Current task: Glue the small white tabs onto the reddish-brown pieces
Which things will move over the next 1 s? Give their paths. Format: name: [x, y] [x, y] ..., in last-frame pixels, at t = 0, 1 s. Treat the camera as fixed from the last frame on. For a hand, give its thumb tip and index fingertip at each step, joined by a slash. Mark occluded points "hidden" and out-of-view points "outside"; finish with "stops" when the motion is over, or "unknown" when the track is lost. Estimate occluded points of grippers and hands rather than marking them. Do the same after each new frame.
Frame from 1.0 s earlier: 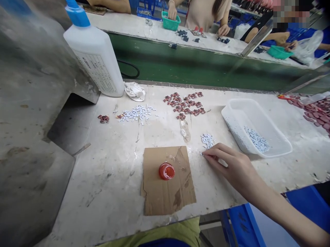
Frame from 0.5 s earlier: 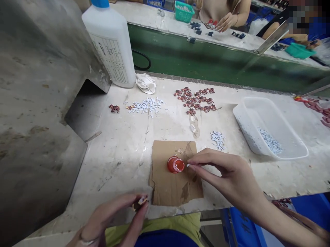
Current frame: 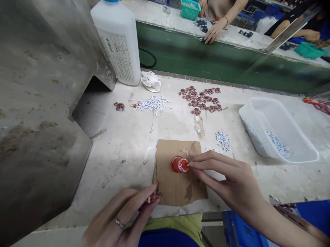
small white tab: [188, 165] [178, 193]
reddish-brown piece: [153, 198] [174, 196]
left hand: [148, 198]/[154, 189] [168, 201]/[176, 193]
right hand: [198, 168]/[191, 170] [185, 198]/[180, 204]

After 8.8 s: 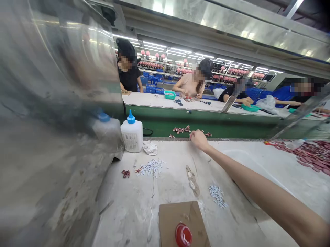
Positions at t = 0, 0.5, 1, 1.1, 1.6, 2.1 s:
bunch of reddish-brown pieces: [187, 130] [203, 133] stops
pinch of white tabs: hidden hidden hidden hidden [250, 189] [238, 177]
right hand: [185, 134]/[187, 131] [170, 137]/[171, 133] [242, 168]/[240, 165] [252, 178]/[251, 176] [246, 191]/[245, 189] [235, 181]/[235, 181]

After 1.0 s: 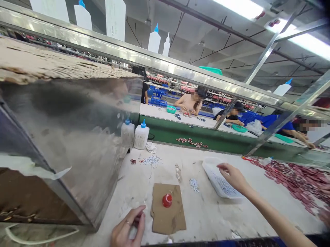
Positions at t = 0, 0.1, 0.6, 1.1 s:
pinch of white tabs: hidden hidden [221, 186] [211, 174]
right hand: [215, 169]/[215, 167] [222, 177]/[222, 176] [218, 187]/[218, 186] [208, 176]/[209, 177]

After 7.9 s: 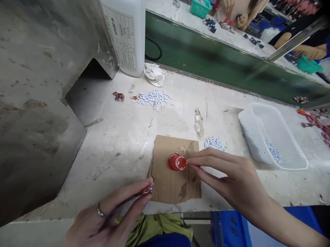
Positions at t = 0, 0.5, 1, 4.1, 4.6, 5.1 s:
reddish-brown piece: hidden hidden [168, 197] [203, 101] stops
small white tab: [186, 161] [187, 162] [181, 193] hidden hidden hidden
small white tab: hidden hidden hidden hidden [203, 161] [187, 163]
right hand: [196, 165]/[188, 166] [196, 165]/[189, 167] [186, 193]/[187, 203] [208, 159]/[203, 161] [214, 168]/[206, 167] [196, 166]/[187, 167]

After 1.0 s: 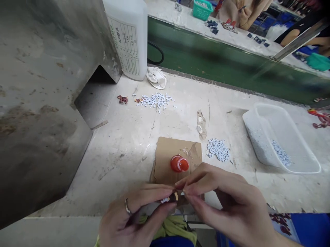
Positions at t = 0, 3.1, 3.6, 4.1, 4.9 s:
reddish-brown piece: [171, 198] [206, 102] stops
small white tab: hidden hidden [206, 163] [189, 165] [190, 186]
right hand: [187, 195]/[188, 204] [210, 161]/[206, 163] [217, 170]/[208, 169] [198, 168]/[189, 169] [198, 186]/[195, 191]

